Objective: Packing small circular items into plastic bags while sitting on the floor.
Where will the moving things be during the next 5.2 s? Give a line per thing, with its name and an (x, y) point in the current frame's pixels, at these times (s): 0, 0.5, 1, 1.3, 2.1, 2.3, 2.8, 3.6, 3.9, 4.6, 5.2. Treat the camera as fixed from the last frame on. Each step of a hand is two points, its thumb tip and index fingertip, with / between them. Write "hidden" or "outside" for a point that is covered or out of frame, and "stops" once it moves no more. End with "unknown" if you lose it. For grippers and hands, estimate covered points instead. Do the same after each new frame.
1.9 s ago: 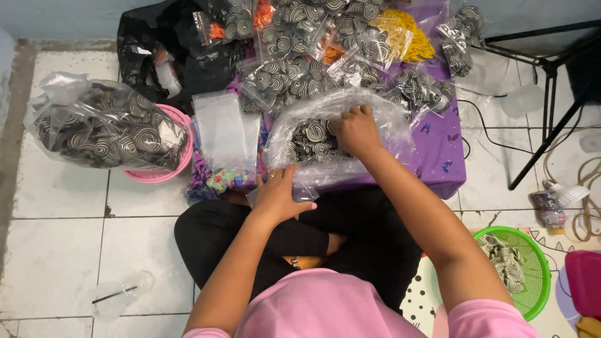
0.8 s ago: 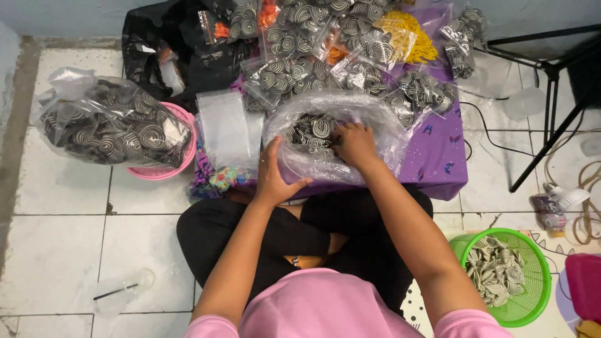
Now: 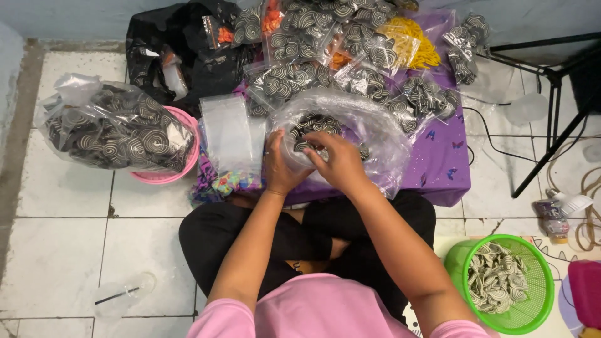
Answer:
small clear zip bag: (296, 158) (295, 159) (294, 160) (294, 160) (292, 167) stops
left hand: (319, 163)/(284, 132) (319, 169)/(282, 133) (320, 170)/(283, 134) (317, 164)/(285, 134) (313, 178)/(284, 143) (316, 182)/(284, 144) (313, 180)/(284, 144) stops
right hand: (304, 151)/(302, 137) (331, 144)/(331, 118) (332, 130)/(333, 126) (305, 145)/(307, 143) (335, 153)/(335, 148) (348, 169)/(355, 151) (350, 164)/(349, 152) (293, 161)/(297, 145) (328, 141)/(326, 133) (338, 143)/(338, 133) (304, 155)/(310, 146)

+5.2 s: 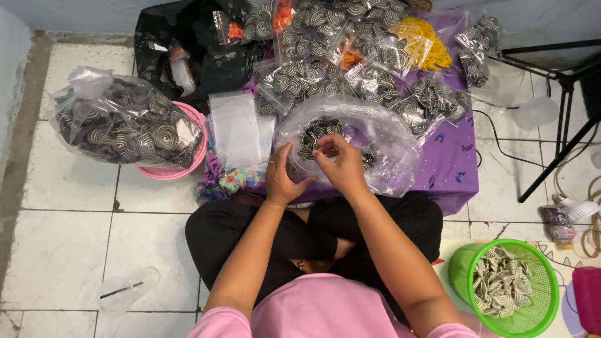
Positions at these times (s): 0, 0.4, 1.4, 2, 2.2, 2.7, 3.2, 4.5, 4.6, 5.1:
small clear zip bag: (299, 169) (298, 168) (295, 172) (294, 174) (299, 174) (301, 172) (295, 174) (291, 184) (291, 184) (282, 178)
left hand: (320, 180)/(292, 144) (322, 180)/(297, 145) (318, 186)/(292, 152) (316, 184)/(289, 153) (323, 192)/(293, 152) (324, 185)/(292, 152) (312, 187)/(287, 160) (309, 198)/(289, 161) (312, 199)/(284, 159) (282, 175)/(284, 171)
right hand: (314, 155)/(320, 146) (310, 153)/(307, 164) (324, 140)/(325, 132) (344, 133)/(341, 125) (338, 132)/(345, 119) (311, 156)/(309, 154) (331, 134)/(327, 128) (299, 197)/(298, 181) (305, 185)/(304, 182) (296, 183)/(295, 174)

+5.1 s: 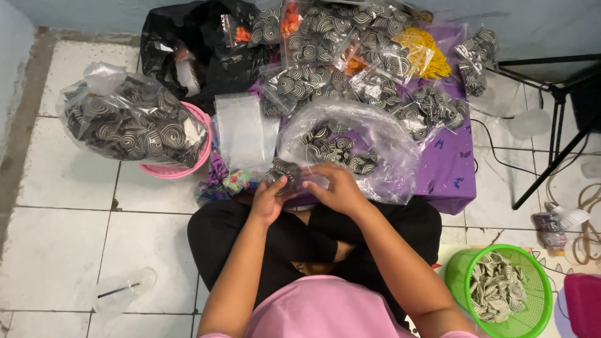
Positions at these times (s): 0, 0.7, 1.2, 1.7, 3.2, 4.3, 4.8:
small clear zip bag: (287, 178) (283, 175) (288, 174) (286, 175) (281, 171) (288, 165) (296, 163)
left hand: (286, 176)/(288, 172) (290, 170)/(290, 168) (293, 170)/(294, 168) (288, 171)/(290, 170) (282, 170)/(280, 168) (289, 166)/(287, 166) (294, 161)/(292, 163)
right hand: (303, 183)/(301, 175) (336, 145)/(330, 137) (343, 145)/(343, 136) (319, 150)/(327, 145) (348, 143)/(350, 138) (325, 149)/(329, 145) (343, 139)/(336, 135)

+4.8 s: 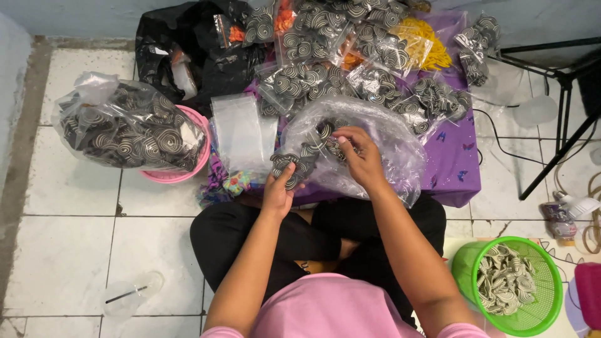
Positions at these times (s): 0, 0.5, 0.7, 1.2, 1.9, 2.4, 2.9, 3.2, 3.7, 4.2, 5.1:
small clear zip bag: (295, 164) (300, 165) (299, 163) (280, 171) (285, 169) (290, 168) (288, 168) (288, 169) (288, 169) (289, 168) (298, 174)
left hand: (293, 162)/(291, 164) (304, 167)/(297, 165) (299, 166)/(296, 165) (280, 171)/(277, 167) (287, 173)/(285, 170) (286, 172)/(285, 170) (286, 172)/(285, 171) (285, 172)/(284, 169) (284, 171)/(281, 169) (288, 173)/(286, 169) (299, 181)/(298, 174)
right hand: (341, 139)/(334, 135) (322, 154)/(311, 149) (327, 150)/(319, 143) (345, 146)/(343, 137) (319, 142)/(323, 138) (311, 156)/(310, 162) (313, 150)/(305, 155) (307, 160)/(305, 165) (318, 172)/(313, 149) (315, 163)/(314, 164) (316, 157)/(318, 165)

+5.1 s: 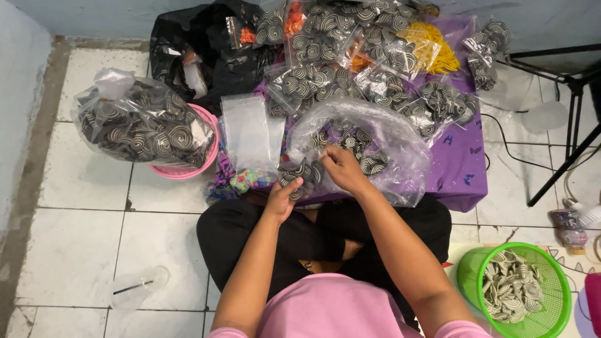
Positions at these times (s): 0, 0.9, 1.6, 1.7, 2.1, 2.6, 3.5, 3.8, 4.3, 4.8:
small clear zip bag: (302, 173) (343, 55) (382, 87) stops
small clear zip bag: (246, 131) (246, 131) (247, 133) (248, 136) (256, 152) (296, 185) (298, 193) (313, 208) (317, 201) (303, 199)
left hand: (304, 179)/(302, 173) (273, 169)/(293, 168) (270, 174)/(265, 160) (269, 173)/(272, 169) (276, 180)/(275, 176) (300, 188)/(303, 187) (324, 219)/(316, 172) (338, 236)/(331, 194) (343, 229)/(328, 198) (331, 226)/(317, 191)
right hand: (321, 156)/(322, 165) (387, 95)/(369, 90) (344, 149)/(339, 142) (343, 151)/(336, 144) (311, 181)/(308, 172) (310, 191)/(308, 178) (315, 192)/(315, 186) (363, 156)/(351, 147) (331, 182)/(324, 153) (310, 174)/(303, 152)

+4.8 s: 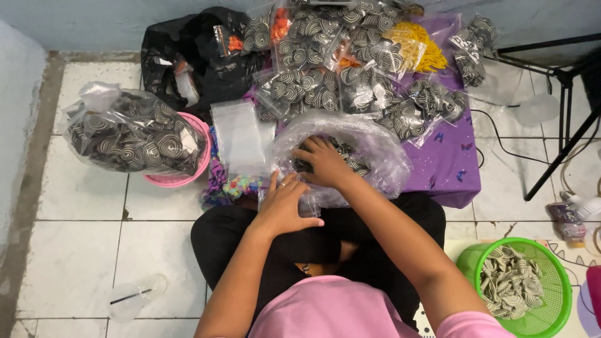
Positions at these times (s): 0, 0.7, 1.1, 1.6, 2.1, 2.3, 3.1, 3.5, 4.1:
small clear zip bag: (293, 202) (298, 198) (299, 196) (299, 180) (301, 167) (304, 163) (290, 175) stops
left hand: (323, 227)/(308, 193) (324, 223)/(308, 180) (327, 222)/(309, 174) (326, 196)/(296, 149) (326, 184)/(296, 146) (330, 181)/(298, 142) (314, 192)/(285, 155) stops
right hand: (302, 176)/(294, 155) (332, 153)/(338, 128) (330, 161)/(330, 144) (329, 162)/(328, 150) (330, 149)/(333, 140) (327, 142)/(330, 133) (311, 184)/(295, 157) (314, 167)/(307, 154) (317, 169)/(311, 148)

